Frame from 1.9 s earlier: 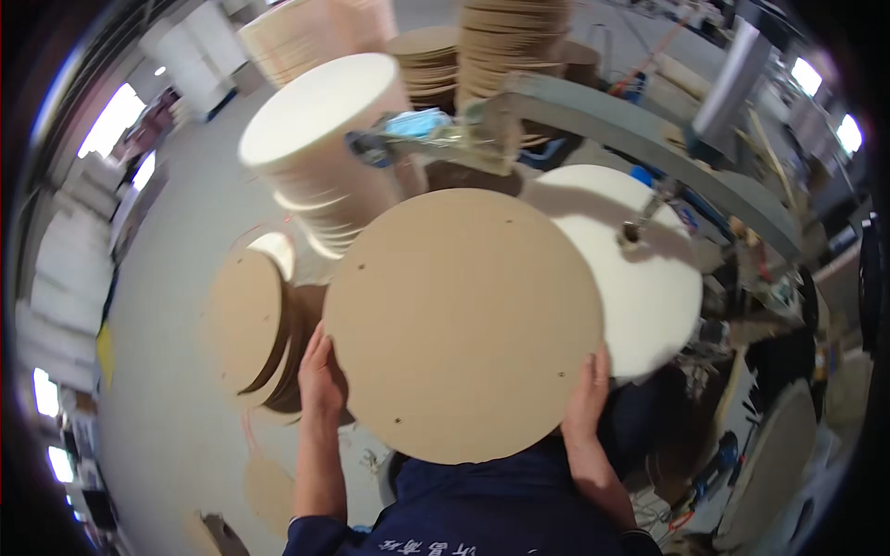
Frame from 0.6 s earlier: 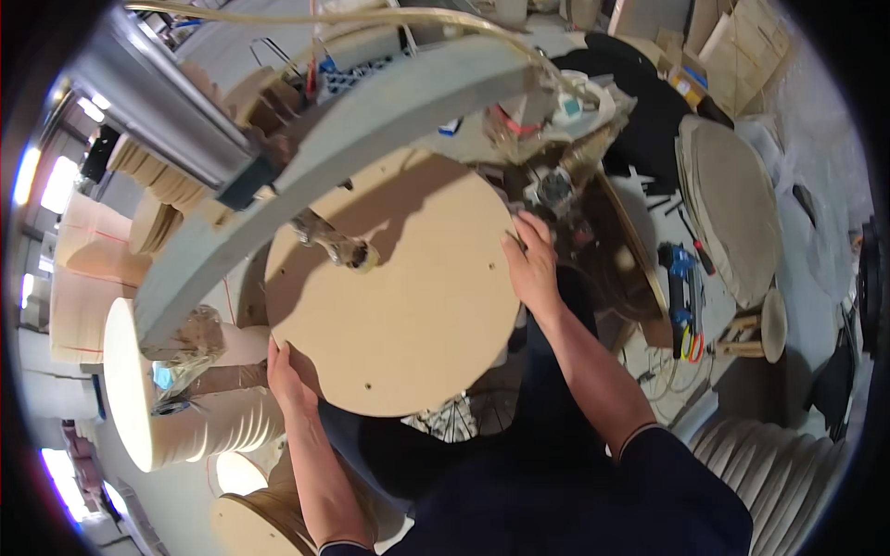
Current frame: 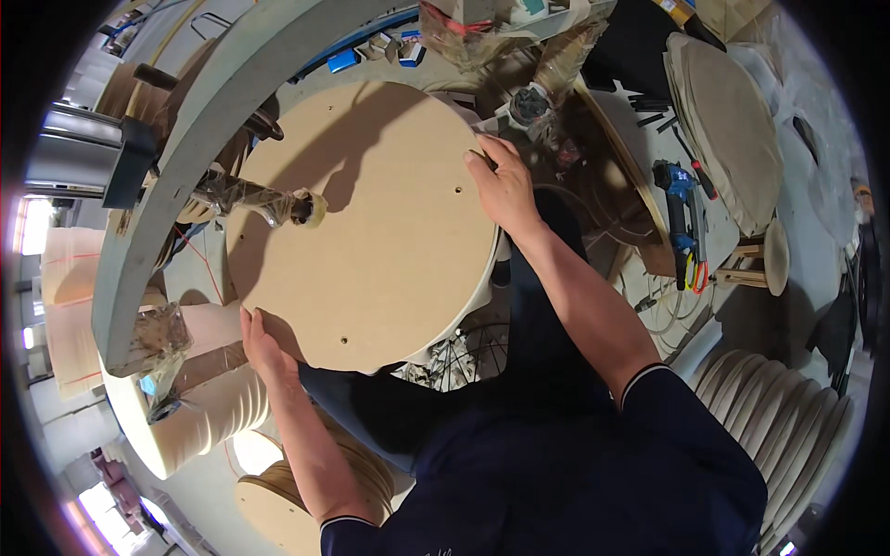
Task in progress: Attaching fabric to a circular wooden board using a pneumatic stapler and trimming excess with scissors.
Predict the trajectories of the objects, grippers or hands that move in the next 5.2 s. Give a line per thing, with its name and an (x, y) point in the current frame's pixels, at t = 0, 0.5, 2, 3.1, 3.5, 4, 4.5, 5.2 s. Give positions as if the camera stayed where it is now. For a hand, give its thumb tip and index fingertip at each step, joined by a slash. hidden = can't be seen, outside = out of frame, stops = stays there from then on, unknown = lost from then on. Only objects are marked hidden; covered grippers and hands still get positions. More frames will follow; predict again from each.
left hand: (255, 311)/(248, 297) (258, 307)/(252, 290) (250, 292)/(245, 279) (256, 246)/(244, 232) (260, 255)/(249, 242) (259, 252)/(254, 248) (258, 247)/(250, 236) (265, 248)/(252, 232)
right hand: (469, 156)/(478, 136) (473, 152)/(478, 137) (494, 140)/(489, 129) (423, 124)/(433, 90) (431, 123)/(435, 104) (429, 136)/(441, 103) (429, 129)/(439, 94) (426, 139)/(437, 101)

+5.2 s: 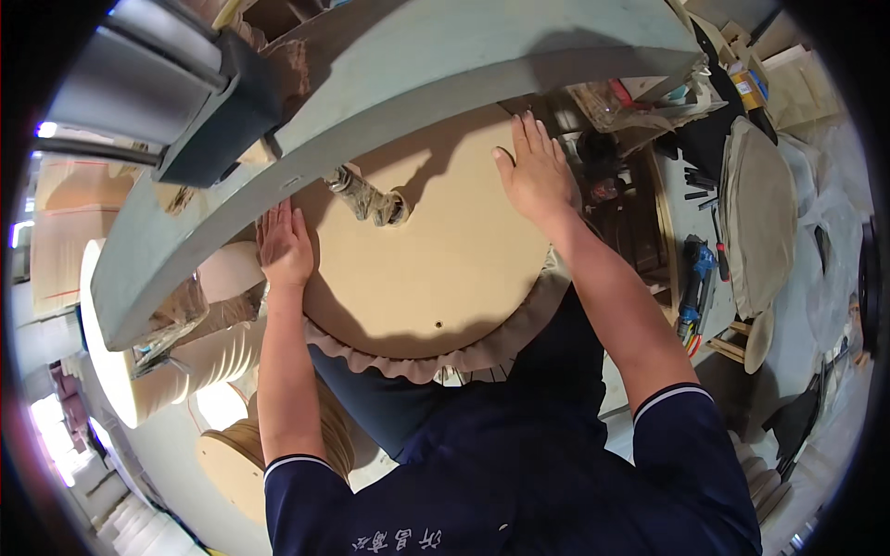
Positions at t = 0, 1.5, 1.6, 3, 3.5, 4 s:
round wooden board: (423, 234) (404, 233) (405, 235) (345, 326) (345, 326) (381, 276)
beige round fabric cover: (424, 368) (564, 255) (572, 242) (430, 438) (442, 358) (428, 365)
left hand: (295, 212)/(284, 190) (394, 271)/(364, 246) (401, 269)/(372, 245) (211, 345)/(210, 335) (365, 323)/(381, 323) (385, 336)/(399, 332)
right hand: (499, 152)/(519, 117) (455, 301)/(461, 256) (460, 305)/(465, 262) (175, 351)/(143, 309) (217, 349)/(221, 331) (452, 360)/(461, 384)

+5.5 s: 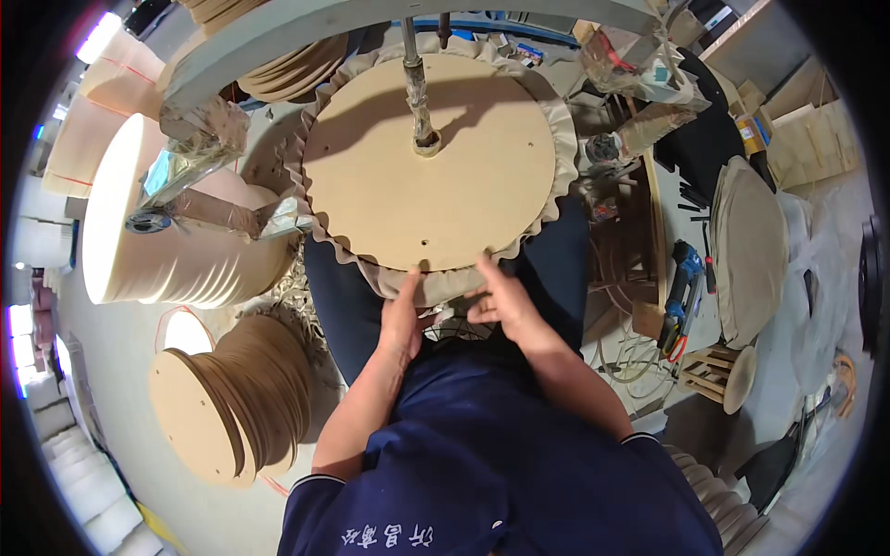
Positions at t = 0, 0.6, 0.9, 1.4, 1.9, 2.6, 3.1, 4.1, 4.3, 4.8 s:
round wooden board: (428, 161) (431, 172) (427, 163) (432, 174) (432, 165) (431, 167) (434, 178) stops
beige round fabric cover: (442, 285) (435, 289) (442, 286) (438, 290) (463, 283) (440, 291) (441, 295) (439, 297) (427, 296) (441, 292)
left hand: (417, 268)/(428, 275) (402, 276)/(413, 293) (412, 271)/(421, 278) (400, 275)/(415, 281) (432, 274)/(440, 276) (394, 273)/(406, 278) (406, 278)/(422, 282) (398, 282)/(415, 283) (382, 279)/(395, 276) (412, 284)/(426, 284)
right hand: (482, 256)/(469, 281) (459, 279)/(461, 307) (476, 260)/(467, 284) (467, 274)/(470, 300) (492, 251)/(476, 262) (481, 268)/(463, 271) (473, 272)/(472, 301) (472, 286)/(467, 314) (466, 287)/(456, 316) (478, 274)/(475, 295)

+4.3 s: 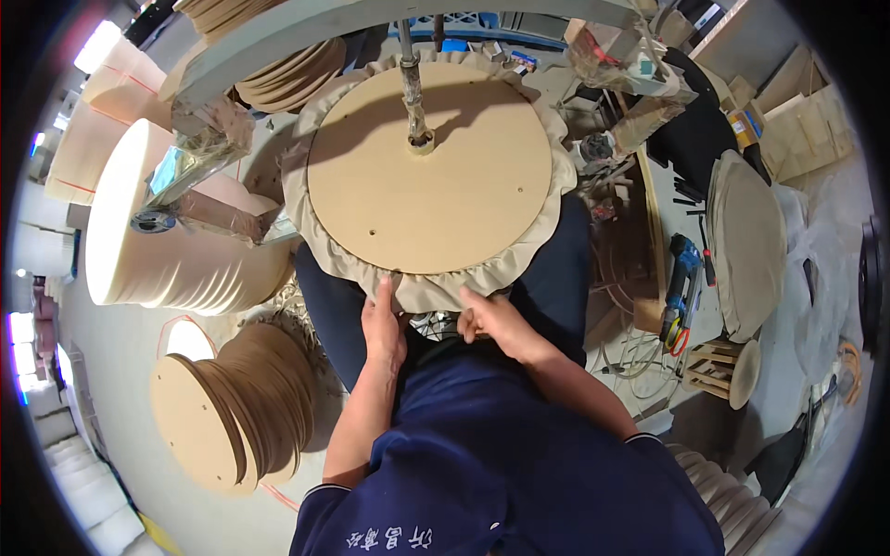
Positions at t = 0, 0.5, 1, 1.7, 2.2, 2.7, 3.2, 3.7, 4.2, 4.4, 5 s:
beige round fabric cover: (428, 291) (441, 283) (469, 288) (447, 293) (442, 288) (466, 287) (435, 292) (446, 285) (462, 288) (455, 281) (466, 287)
left hand: (384, 277)/(397, 275) (414, 282)/(427, 283) (439, 275)/(446, 280) (409, 276)/(414, 278) (411, 285)/(422, 280) (441, 275)/(452, 282) (400, 278)/(412, 283) (415, 281)/(428, 283) (437, 274)/(443, 278) (424, 273)/(436, 276) (440, 273)/(444, 277)
right hand: (467, 283)/(458, 313) (479, 271)/(476, 292) (495, 250)/(484, 261) (482, 269)/(469, 292) (470, 283)/(469, 308) (494, 260)/(484, 277) (467, 281)/(461, 303) (479, 275)/(478, 299) (486, 260)/(477, 277) (484, 262)/(482, 284) (489, 252)/(476, 269)

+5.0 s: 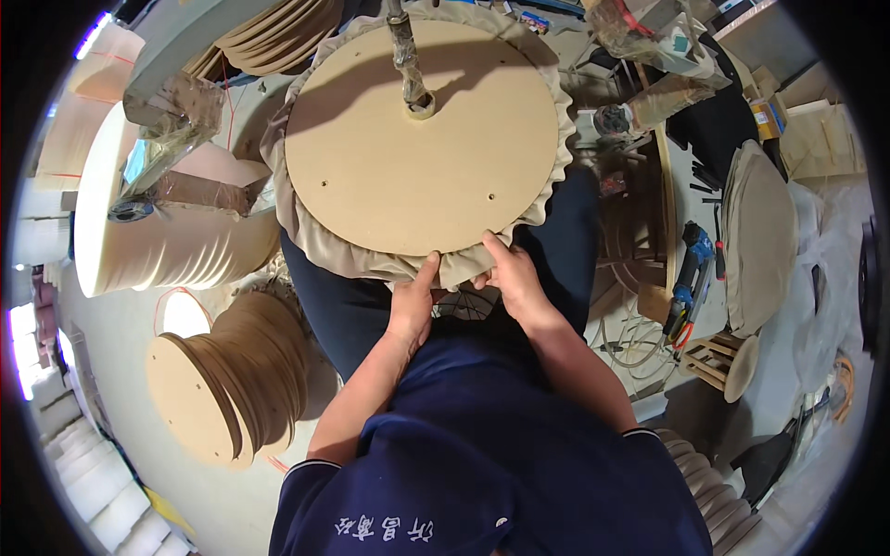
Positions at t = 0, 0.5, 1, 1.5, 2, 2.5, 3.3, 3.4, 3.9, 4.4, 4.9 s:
beige round fabric cover: (462, 265) (422, 266) (446, 257) (428, 265) (447, 248) (456, 257) (459, 258) (460, 259) (438, 256) (468, 258) (424, 262)
left hand: (433, 252)/(438, 252) (384, 259)/(399, 264) (416, 256)/(430, 261) (398, 253)/(409, 256) (409, 252)/(427, 268) (421, 244)/(432, 249) (424, 247)/(428, 247) (434, 242)/(441, 246) (404, 258)/(419, 256) (446, 244)/(455, 248) (383, 257)/(399, 259)
right hand: (488, 230)/(473, 246) (457, 270)/(458, 304) (476, 238)/(465, 256) (461, 250)/(451, 274) (481, 241)/(482, 270) (478, 221)/(462, 244) (487, 223)/(467, 251) (491, 213)/(471, 241) (472, 260)/(475, 293) (492, 218)/(480, 238) (463, 261)/(459, 296)

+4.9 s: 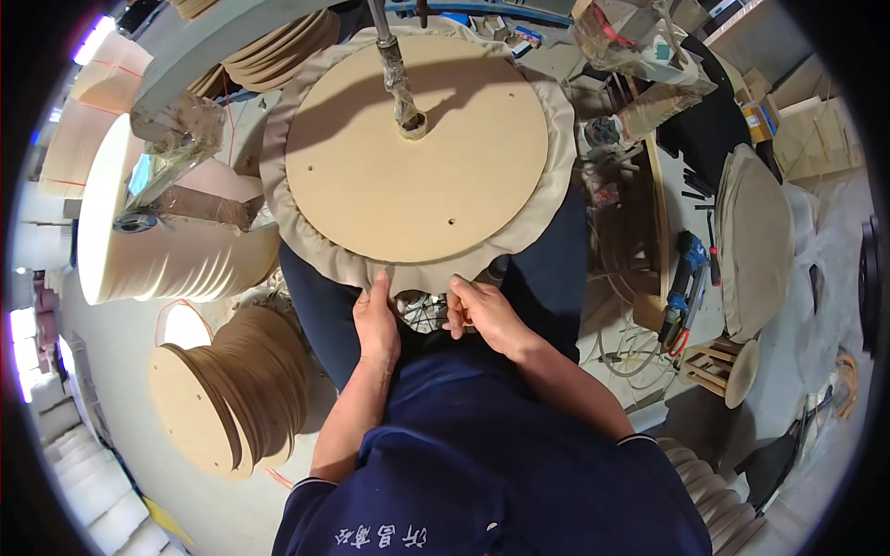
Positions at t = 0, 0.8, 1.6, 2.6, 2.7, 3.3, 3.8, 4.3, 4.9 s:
beige round fabric cover: (420, 277) (419, 274) (428, 271) (430, 276) (430, 276) (442, 279) (206, 425) stops
left hand: (379, 271)/(395, 274) (373, 267)/(389, 279) (373, 271)/(384, 280) (361, 270)/(370, 271) (360, 270)/(369, 270) (368, 279)/(382, 294) (178, 180)/(148, 155) (192, 133)/(183, 103) (189, 144)/(176, 132)
right hand: (456, 274)/(453, 309) (460, 273)/(456, 310) (477, 265)/(475, 306) (485, 260)/(478, 283) (496, 248)/(484, 263) (571, 235)/(561, 257) (554, 217)/(577, 188) (555, 212)/(578, 186) (568, 224)/(583, 198)

